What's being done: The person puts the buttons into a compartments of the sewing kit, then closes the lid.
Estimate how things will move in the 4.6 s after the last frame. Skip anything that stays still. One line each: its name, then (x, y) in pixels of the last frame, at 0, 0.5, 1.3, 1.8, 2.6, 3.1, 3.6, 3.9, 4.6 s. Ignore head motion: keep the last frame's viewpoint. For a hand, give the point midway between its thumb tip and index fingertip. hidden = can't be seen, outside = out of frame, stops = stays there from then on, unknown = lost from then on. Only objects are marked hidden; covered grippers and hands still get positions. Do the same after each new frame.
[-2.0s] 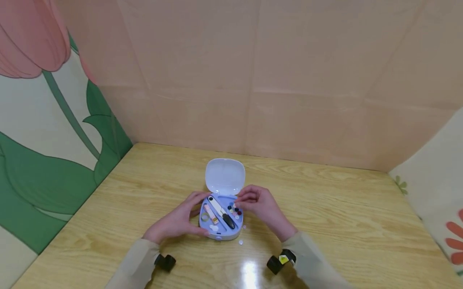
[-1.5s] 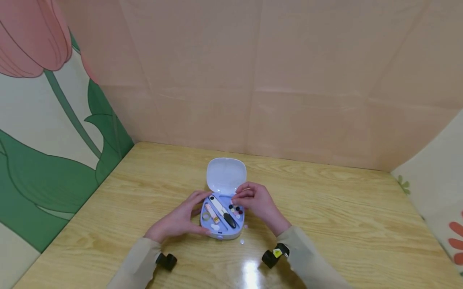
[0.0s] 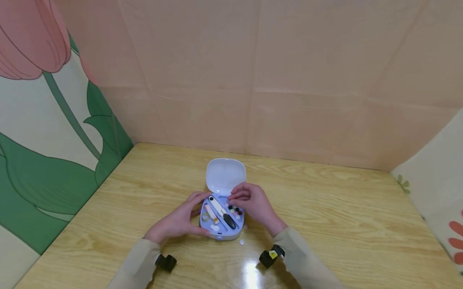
right hand: (239, 198) (243, 199) (253, 201) (263, 204) (263, 214) (259, 219) (257, 222) stops

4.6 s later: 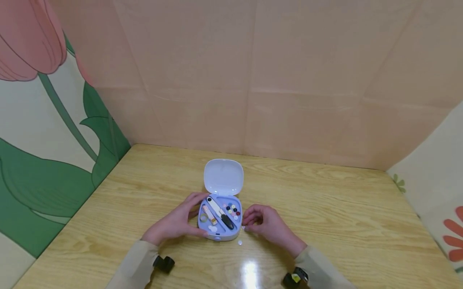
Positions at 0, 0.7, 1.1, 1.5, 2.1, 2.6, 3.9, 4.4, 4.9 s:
small pink button: (243, 228) (243, 228) (243, 228) (244, 228) (246, 226) (248, 224) (249, 212) (239, 203) (231, 204)
right hand: (253, 225) (252, 225) (252, 226) (253, 227) (254, 226) (256, 222) (259, 208) (249, 201) (241, 200)

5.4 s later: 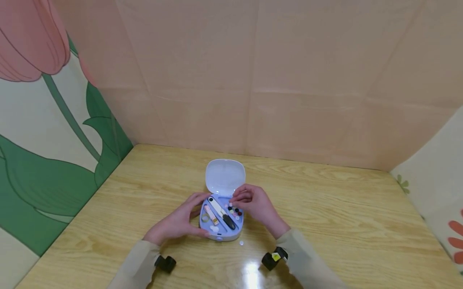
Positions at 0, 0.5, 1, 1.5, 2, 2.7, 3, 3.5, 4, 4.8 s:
right hand: (241, 201) (240, 202) (240, 202) (241, 202) (243, 203) (250, 203) (254, 205) (258, 216) (258, 227) (256, 236)

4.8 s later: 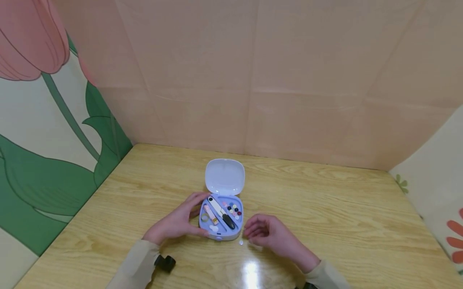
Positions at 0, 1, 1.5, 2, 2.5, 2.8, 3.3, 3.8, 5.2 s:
small white button: (241, 242) (241, 242) (241, 242) (241, 244) (241, 244) (242, 244) (244, 244) (245, 239) (246, 213)
right hand: (255, 236) (251, 240) (250, 240) (250, 241) (251, 242) (252, 242) (253, 242) (254, 237) (255, 209)

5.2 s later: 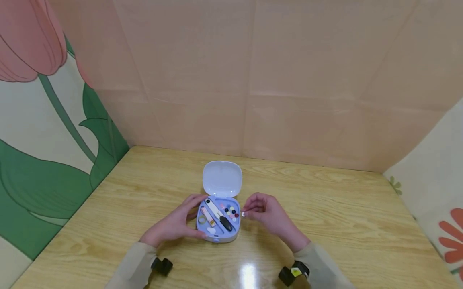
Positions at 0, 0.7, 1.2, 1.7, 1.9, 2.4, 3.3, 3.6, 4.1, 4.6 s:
small white button: (243, 214) (235, 206) (230, 210) (230, 210) (230, 210) hidden hidden hidden hidden hidden
right hand: (253, 211) (245, 202) (241, 205) (241, 205) (241, 205) (243, 203) (271, 184) (272, 179) (265, 177) (265, 177)

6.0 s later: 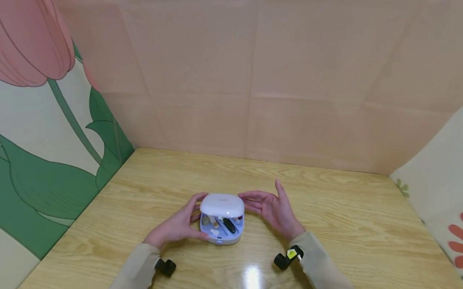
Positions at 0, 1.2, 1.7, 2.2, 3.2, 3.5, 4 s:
pale blue sewing kit lid: (222, 205) (222, 217) stops
left hand: (217, 215) (220, 219) (226, 221) (227, 221) (229, 222) stops
right hand: (269, 188) (252, 205) (239, 227) (235, 231) stops

